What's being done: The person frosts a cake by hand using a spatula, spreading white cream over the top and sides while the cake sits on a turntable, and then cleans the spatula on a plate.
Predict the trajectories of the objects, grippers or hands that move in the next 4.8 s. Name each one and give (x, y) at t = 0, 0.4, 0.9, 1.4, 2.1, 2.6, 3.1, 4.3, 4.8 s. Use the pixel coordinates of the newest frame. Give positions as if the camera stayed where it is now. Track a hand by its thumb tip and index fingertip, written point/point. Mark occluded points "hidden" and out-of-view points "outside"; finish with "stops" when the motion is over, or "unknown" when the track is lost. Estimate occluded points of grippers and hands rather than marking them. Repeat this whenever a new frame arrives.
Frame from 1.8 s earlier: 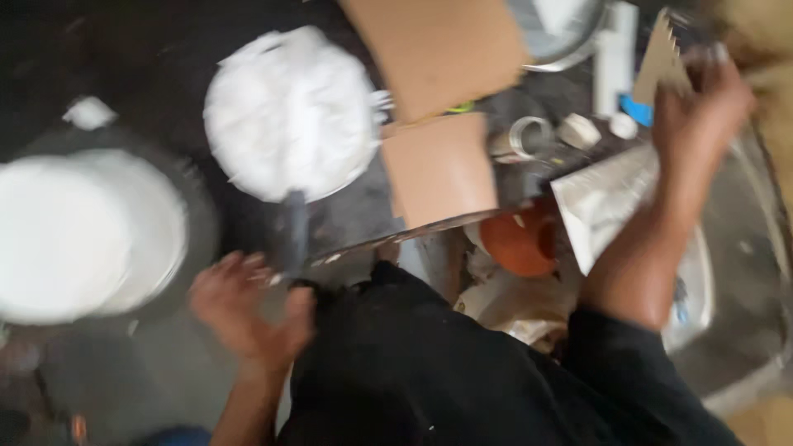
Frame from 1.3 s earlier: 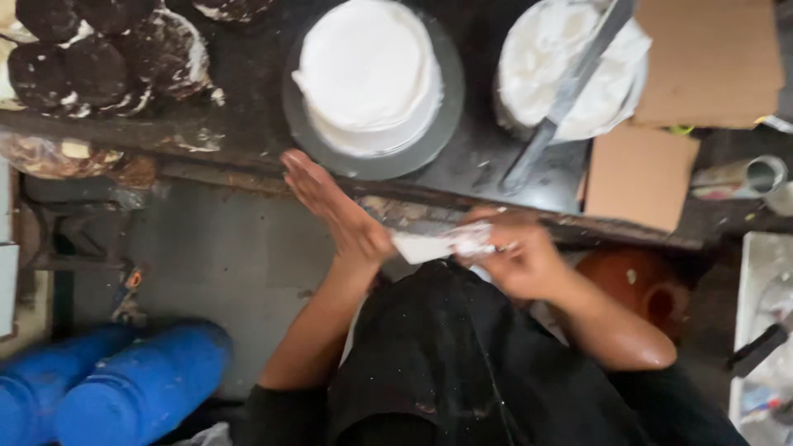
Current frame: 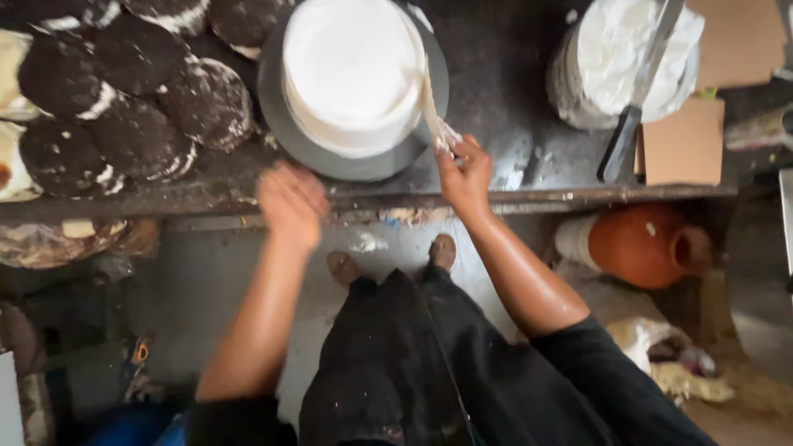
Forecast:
white frosted cake: (353, 72) (351, 82) (339, 82) (338, 78) (337, 89) (340, 70) (335, 65) (337, 80) (341, 84)
white triangular serrated scraper: (431, 109) (423, 120) (413, 133) (411, 124) (409, 133) (412, 174) (621, 65) (425, 114) (417, 127)
left hand: (288, 170)/(293, 180) (360, 197)/(365, 195) (363, 202)/(367, 197) (395, 213)/(401, 208) (407, 228)/(397, 201) (274, 158)/(294, 150) (325, 167)/(321, 164) (315, 167)/(321, 172) (306, 165)/(317, 172)
right hand: (437, 147)/(438, 140) (427, 158)/(426, 147) (416, 168)/(416, 148) (419, 170)/(418, 145) (425, 170)/(421, 154) (450, 189)/(443, 173) (612, 94)/(614, 75) (434, 149)/(432, 129) (423, 162)/(422, 138)

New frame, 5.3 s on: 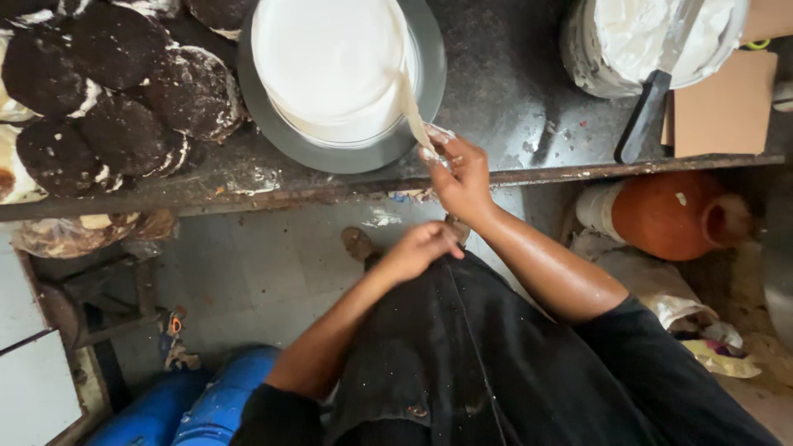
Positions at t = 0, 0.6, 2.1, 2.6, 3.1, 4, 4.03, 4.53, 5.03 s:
white triangular serrated scraper: (413, 111) (607, 38) (417, 115) (612, 33) (481, 99) stops
long black-handled metal spatula: (664, 64) (664, 64) (664, 64) (664, 64) (664, 64) (709, 180) (687, 178) (660, 141) (511, 61)
left hand: (434, 229)/(443, 221) (275, 132)/(284, 121) (362, 186)/(377, 176) (319, 166)/(324, 169) (387, 202)/(384, 181) (538, 225)/(528, 189) (534, 225)/(521, 194) (531, 224)/(507, 205) (470, 185)/(458, 177)
right hand: (425, 154)/(422, 129) (600, 94)/(600, 80) (431, 156)/(427, 138) (595, 108)/(592, 89) (599, 121)/(657, 95) outside outside (616, 153)/(618, 152) (508, 152)/(517, 120)

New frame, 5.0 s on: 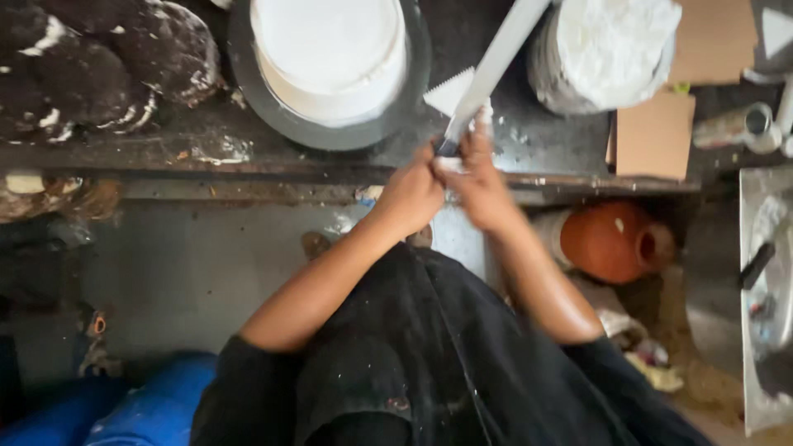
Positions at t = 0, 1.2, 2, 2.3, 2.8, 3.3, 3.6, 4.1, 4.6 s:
white frosted cake: (330, 50) (330, 50) (337, 63) (343, 66) (338, 54) (343, 56) (340, 62) (342, 69) (346, 58)
round gray turntable: (330, 62) (330, 62) (337, 76) (345, 78) (339, 67) (348, 70) (339, 73) (342, 80) (346, 70)
long black-handled metal spatula: (491, 69) (533, 175) (449, 73) (411, 90) (585, 151) (470, 74) (458, 65) (363, 104) (533, 154)
left hand: (446, 177)/(435, 172) (470, 208)/(450, 196) (304, 148)/(308, 146) (308, 155)/(308, 155) (454, 198)/(442, 186) (424, 170)/(431, 170) (303, 147)/(305, 146) (311, 159)/(310, 164) (452, 211)/(438, 201)
right hand: (482, 150)/(491, 124) (686, 103)/(701, 83) (456, 111)/(461, 105) (415, 124)/(419, 119) (656, 80)/(682, 60) (467, 144)/(482, 120) (461, 106)/(473, 106) (392, 127)/(389, 124) (698, 89)/(734, 71)

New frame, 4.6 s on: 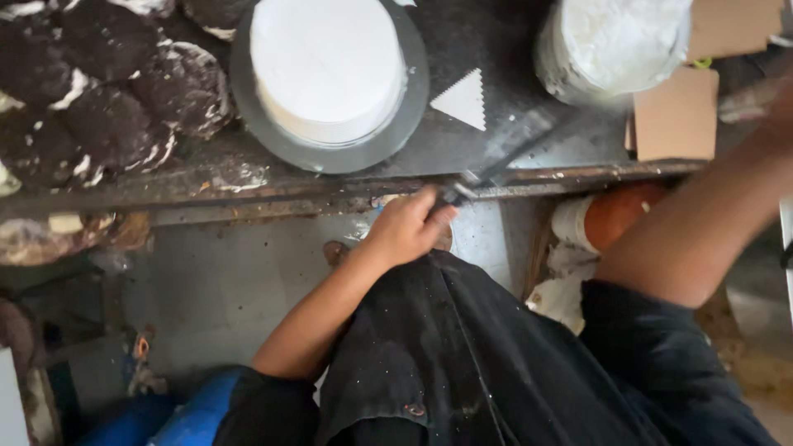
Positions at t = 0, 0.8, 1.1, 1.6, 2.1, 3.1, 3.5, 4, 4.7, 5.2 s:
white frosted cake: (327, 67) (322, 72) (321, 74) (321, 78) (321, 78) (318, 78) (318, 79) (317, 82) (327, 81) (329, 79)
round gray turntable: (328, 79) (321, 85) (321, 87) (320, 89) (320, 89) (313, 91) (316, 89) (315, 93) (324, 91) (326, 89)
long black-handled metal spatula: (533, 139) (431, 54) (396, 74) (515, 127) (484, 69) (349, 110) (503, 136) (458, 72) (405, 69) (330, 146)
left hand: (454, 211)/(439, 201) (292, 159)/(298, 158) (295, 158)/(302, 161) (450, 207)/(447, 198) (461, 193)/(462, 187) (354, 188)/(363, 200) (436, 215)/(427, 208) (312, 152)/(291, 146) (275, 155)/(286, 150) (313, 174)/(332, 166)
right hand: (705, 49)/(745, 24) (438, 89)/(453, 88) (408, 110)/(415, 108) (483, 135)/(487, 102) (463, 153)/(477, 109) (373, 159)/(359, 144) (608, 96)/(615, 65) (452, 150)/(462, 130) (425, 131)/(434, 107) (377, 169)/(377, 156)

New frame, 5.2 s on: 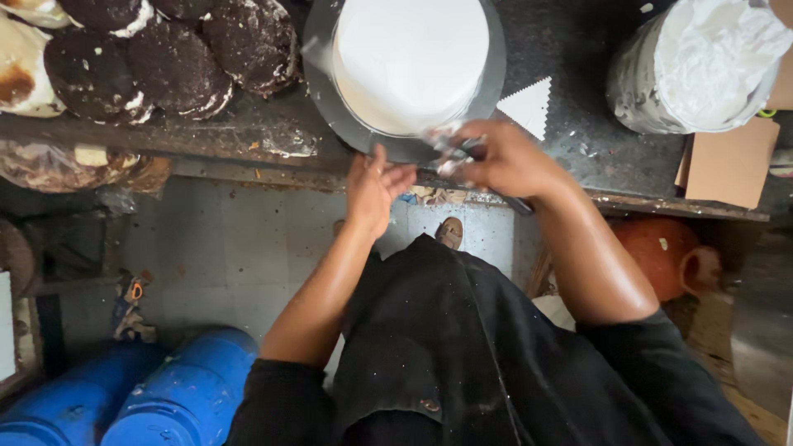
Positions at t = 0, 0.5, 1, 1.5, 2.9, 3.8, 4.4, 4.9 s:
long black-handled metal spatula: (409, 130) (605, 173) (550, 88) (536, 83) (565, 109) (535, 82) (494, 79) (508, 92)
left hand: (374, 154)/(391, 149) (501, 225)/(485, 215) (385, 132)/(369, 127) (331, 136)/(342, 128) (501, 201)/(491, 189) (334, 128)/(353, 125) (338, 126)/(351, 125) (491, 204)/(490, 195)
right hand: (453, 163)/(454, 149) (710, 126)/(707, 102) (521, 156)/(536, 119) (535, 129)/(546, 99) (656, 133)/(640, 121) (527, 126)/(542, 105) (497, 127)/(508, 108) (499, 157)/(490, 144)

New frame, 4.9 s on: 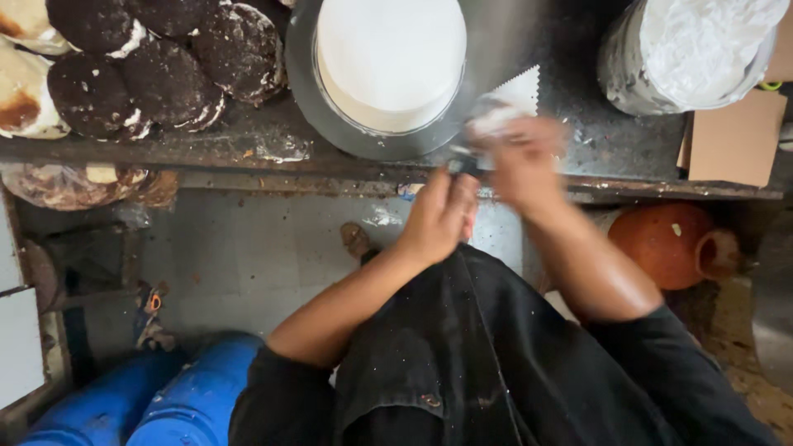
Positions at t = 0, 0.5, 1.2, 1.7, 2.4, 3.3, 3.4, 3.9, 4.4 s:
white frosted cake: (390, 57) (390, 57) (393, 59) (393, 62) (396, 48) (414, 57) (401, 56) stops
round gray turntable: (385, 67) (385, 67) (389, 68) (391, 71) (398, 62) (417, 71) (402, 67) (393, 71) (395, 68)
long black-handled metal spatula: (486, 81) (526, 90) (506, 62) (398, 136) (523, 108) (558, 86) (546, 86) (504, 65) (404, 139)
left hand: (474, 194)/(475, 186) (485, 169)/(472, 168) (327, 129)/(331, 125) (341, 145)/(352, 140) (471, 200)/(461, 202) (414, 154)/(397, 147) (330, 104)/(310, 101) (337, 133)/(346, 132) (365, 155)/(380, 155)
right hand: (482, 147)/(473, 135) (551, 153)/(560, 108) (511, 104)/(521, 93) (440, 171)/(438, 156) (697, 115)/(689, 108) (529, 161)/(562, 107) (544, 150)/(568, 101) (510, 109)/(516, 66) (438, 161)/(430, 130)

